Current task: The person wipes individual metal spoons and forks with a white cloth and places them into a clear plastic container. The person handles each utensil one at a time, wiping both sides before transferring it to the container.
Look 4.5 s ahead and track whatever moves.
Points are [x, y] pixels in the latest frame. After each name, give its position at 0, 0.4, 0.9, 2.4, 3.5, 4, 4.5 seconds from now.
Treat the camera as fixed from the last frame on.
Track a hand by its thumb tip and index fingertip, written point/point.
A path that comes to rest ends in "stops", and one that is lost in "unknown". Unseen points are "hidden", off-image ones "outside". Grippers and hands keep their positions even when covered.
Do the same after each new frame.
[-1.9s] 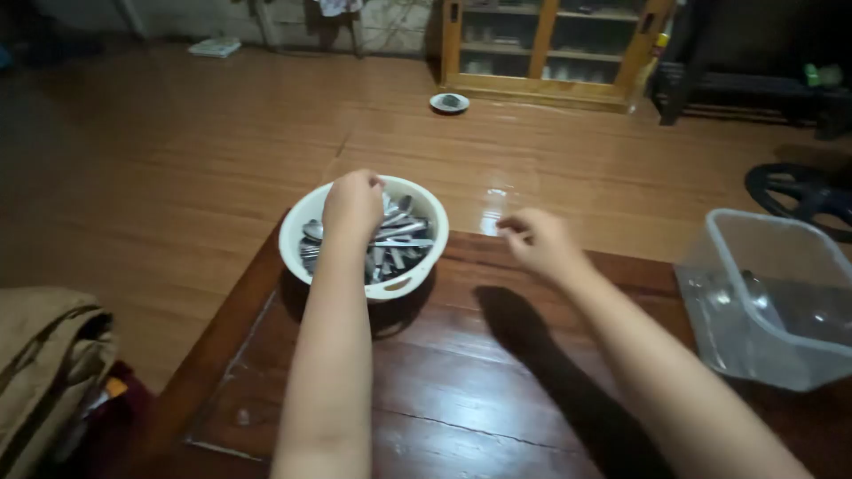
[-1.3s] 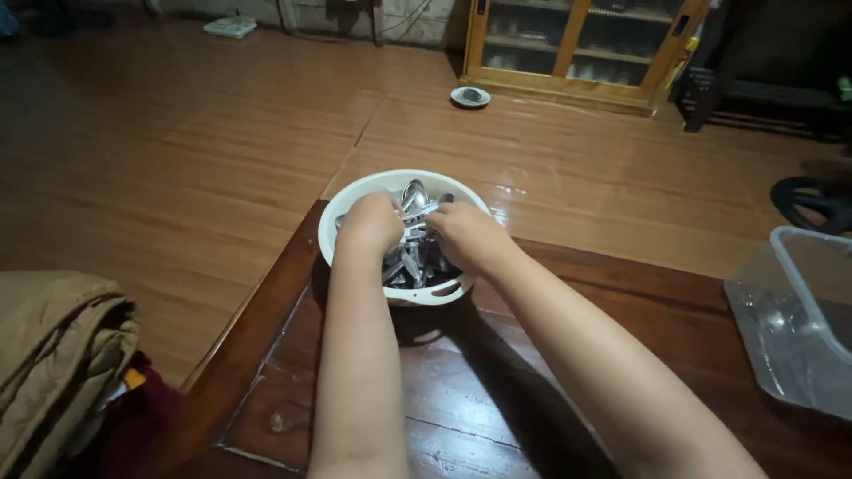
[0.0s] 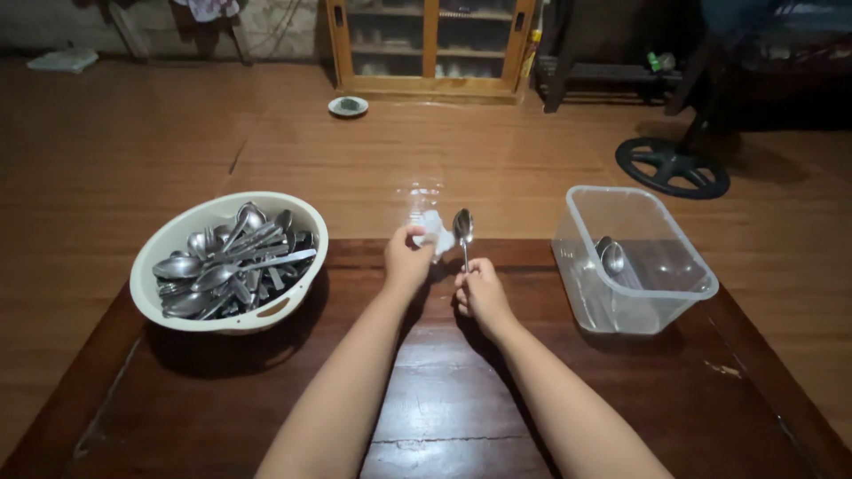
white cloth: [434, 233] [413, 225] [415, 225] [437, 249] [420, 239] [414, 234] [429, 248]
metal spoon: [465, 247] [450, 249] [449, 252] [447, 248] [435, 265] stops
left hand: [433, 245]/[425, 234] [417, 239]/[408, 238] [420, 243]/[415, 227] [432, 253]/[433, 240] [411, 231]/[415, 222] [415, 230]/[411, 224] [424, 234]/[420, 229]
right hand: [466, 273]/[463, 265] [454, 278]/[453, 270] [453, 278]/[450, 272] [453, 277]/[450, 270] [445, 288]/[439, 284] stops

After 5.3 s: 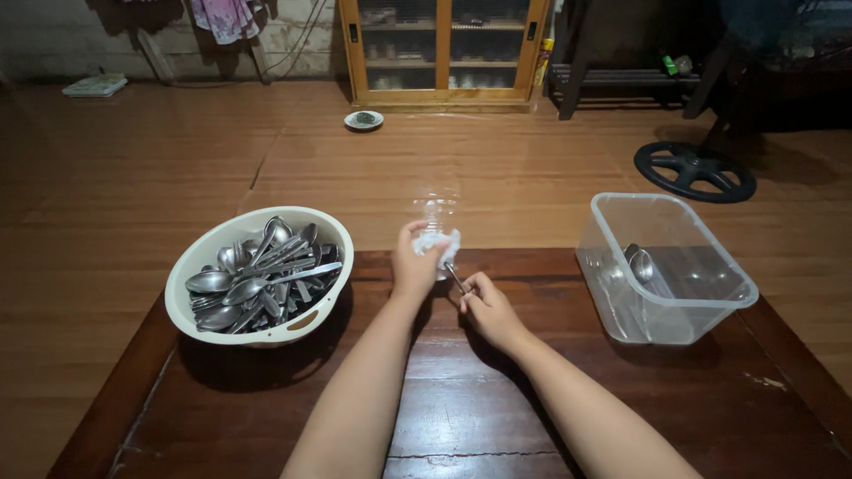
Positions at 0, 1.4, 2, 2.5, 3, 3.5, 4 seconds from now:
white cloth: [438, 246] [478, 265] [451, 241] [462, 246] [450, 306] [458, 319] [442, 267]
metal spoon: [451, 270] [482, 264] [478, 256] [484, 253] [479, 268] [486, 270] [479, 247]
left hand: [447, 246]/[427, 224] [485, 268]/[472, 244] [472, 256]/[469, 262] [470, 259]/[471, 266] [458, 295]/[452, 282] [472, 308]/[467, 292] [436, 254]/[448, 239]
right hand: [466, 296]/[460, 292] [492, 221]/[484, 215] [494, 245]/[498, 240] [497, 239]/[503, 232] [487, 240]/[494, 230] [488, 239]/[498, 231] [473, 252]/[458, 254]

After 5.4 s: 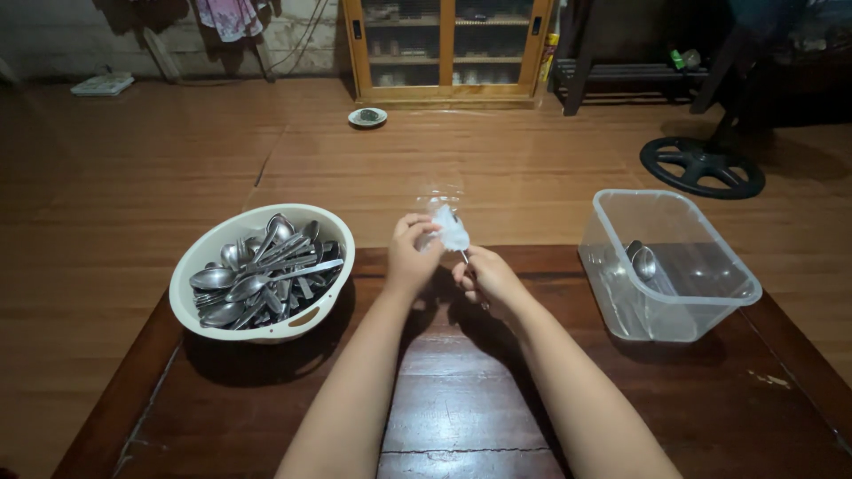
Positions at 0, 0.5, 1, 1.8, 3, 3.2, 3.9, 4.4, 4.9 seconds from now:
white cloth: [447, 229] [446, 241] [415, 234] [428, 231] [487, 250] [552, 241] [539, 242] hidden hidden
metal spoon: [465, 258] [457, 263] [459, 257] [449, 262] [631, 188] [643, 241] [658, 287] hidden hidden
metal spoon with flat handle: [282, 277] [282, 277] [282, 277] [282, 277] [282, 277] [282, 277] [282, 277] [282, 277] [374, 271]
left hand: [440, 243]/[439, 233] [441, 246]/[441, 243] [412, 235]/[414, 225] [434, 245]/[421, 211] [498, 257]/[497, 234] [573, 251]/[566, 225] [596, 250]/[593, 244] [288, 270]/[284, 268] [286, 284]/[287, 276]
right hand: [467, 264]/[446, 251] [464, 275]/[444, 261] [469, 262]/[450, 249] [458, 268]/[454, 252] [624, 200]/[635, 181] [645, 256]/[645, 228] [646, 280]/[644, 277] [411, 252]/[401, 232] [333, 277]/[323, 270]

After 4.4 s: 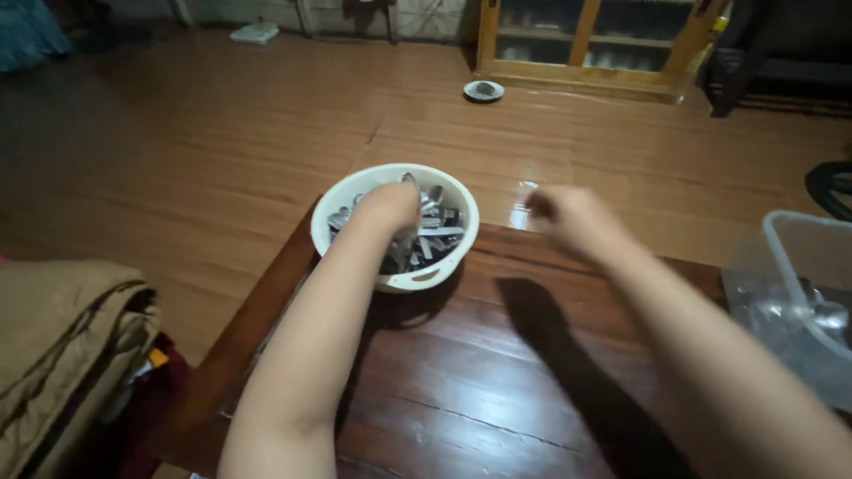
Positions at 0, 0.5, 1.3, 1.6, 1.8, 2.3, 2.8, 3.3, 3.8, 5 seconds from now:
white cloth: hidden hidden [600, 176] [574, 214] [594, 235] [596, 241] [599, 250] [588, 210] [609, 251] [573, 232]
metal spoon with flat handle: [426, 232] [507, 242] [635, 259] [636, 270] [622, 275] [611, 282] [608, 279] [606, 276] hidden [602, 273]
left hand: [414, 221]/[409, 219] [411, 234]/[412, 227] [587, 196]/[593, 158] [571, 215]/[567, 200] [586, 244]/[589, 239] [588, 256]/[593, 253] [600, 271]/[602, 264] [590, 240]/[595, 237] [605, 271]/[610, 262] [579, 231]/[570, 220]
right hand: [539, 228]/[531, 206] [453, 237]/[445, 228] [635, 275]/[621, 263] [625, 281]/[602, 268] [616, 281]/[606, 270] [603, 285]/[602, 279] [604, 286]/[603, 279] [601, 282]/[597, 276] [607, 283]/[608, 276] [596, 277]/[588, 271]

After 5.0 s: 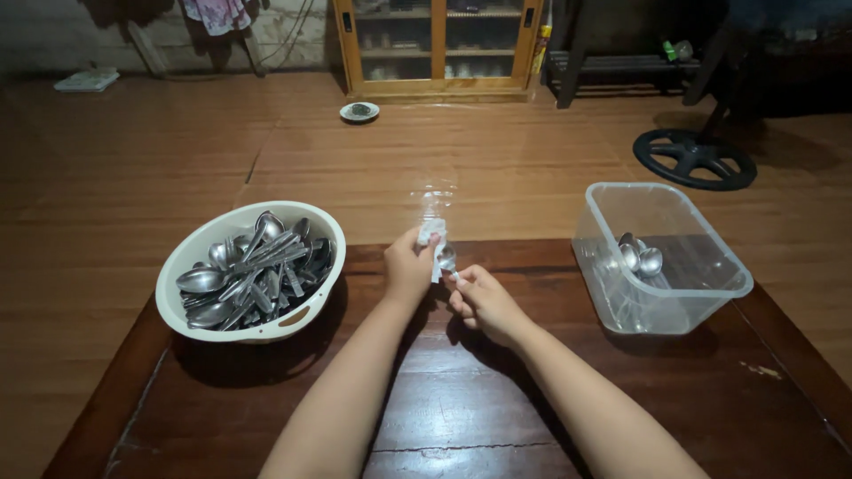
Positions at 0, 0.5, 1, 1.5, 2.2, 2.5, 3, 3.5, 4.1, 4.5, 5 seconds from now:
white cloth: [434, 242] [447, 256] [446, 274] [449, 272] [458, 266] [470, 272] [494, 312] [469, 303] [450, 238] [408, 223] [437, 241]
metal spoon with flat handle: [455, 275] [459, 276] [455, 274] [460, 273] [463, 272] [477, 282] [510, 257] [475, 243] [475, 262] [461, 268] [457, 269]
left hand: [438, 240]/[430, 232] [443, 247]/[443, 250] [454, 265]/[448, 261] [458, 262]/[456, 257] [461, 256]/[456, 259] [473, 262]/[471, 272] [498, 302]/[496, 307] [475, 297]/[473, 296] [449, 257]/[460, 244] [410, 245]/[418, 226] [428, 244]/[439, 230]
right hand: [459, 278]/[453, 275] [465, 281]/[460, 276] [464, 285]/[459, 281] [465, 287]/[460, 283] [471, 281]/[468, 277] [479, 273]/[483, 270] [519, 218]/[510, 222] [478, 255]/[466, 249] [488, 277]/[477, 263] [471, 280]/[465, 270] [467, 274]/[456, 280]

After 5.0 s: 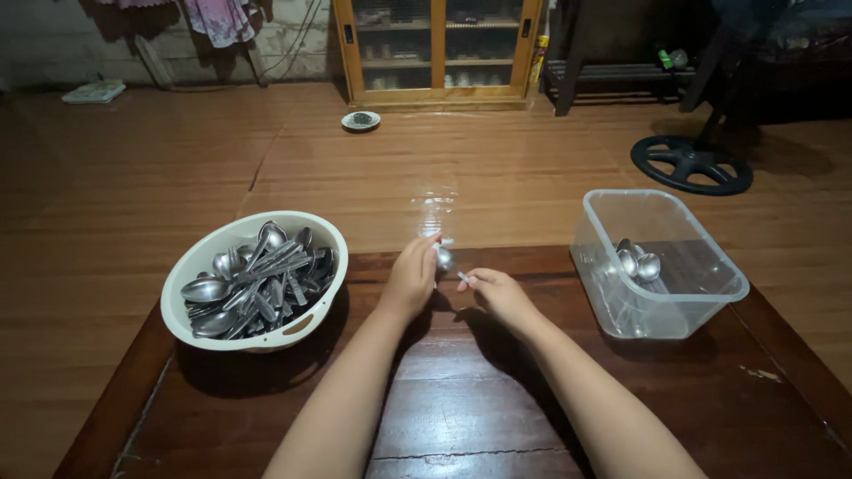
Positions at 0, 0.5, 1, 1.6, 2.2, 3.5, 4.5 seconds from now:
white cloth: [441, 247] [467, 270] [447, 259] [456, 289] [499, 278] hidden hidden
metal spoon with flat handle: [461, 275] [460, 256] [469, 258] [476, 264] [645, 188] hidden hidden
left hand: [432, 251]/[442, 237] [458, 255]/[467, 254] [436, 261]/[448, 240] [464, 280]/[462, 249] [485, 279]/[513, 255] [369, 225]/[380, 222] [290, 251]/[297, 248]
right hand: [470, 281]/[460, 287] [472, 274]/[488, 248] [502, 252]/[502, 240] [492, 258]/[492, 256] [637, 207]/[641, 197] [513, 215]/[504, 201] [323, 260]/[317, 242]

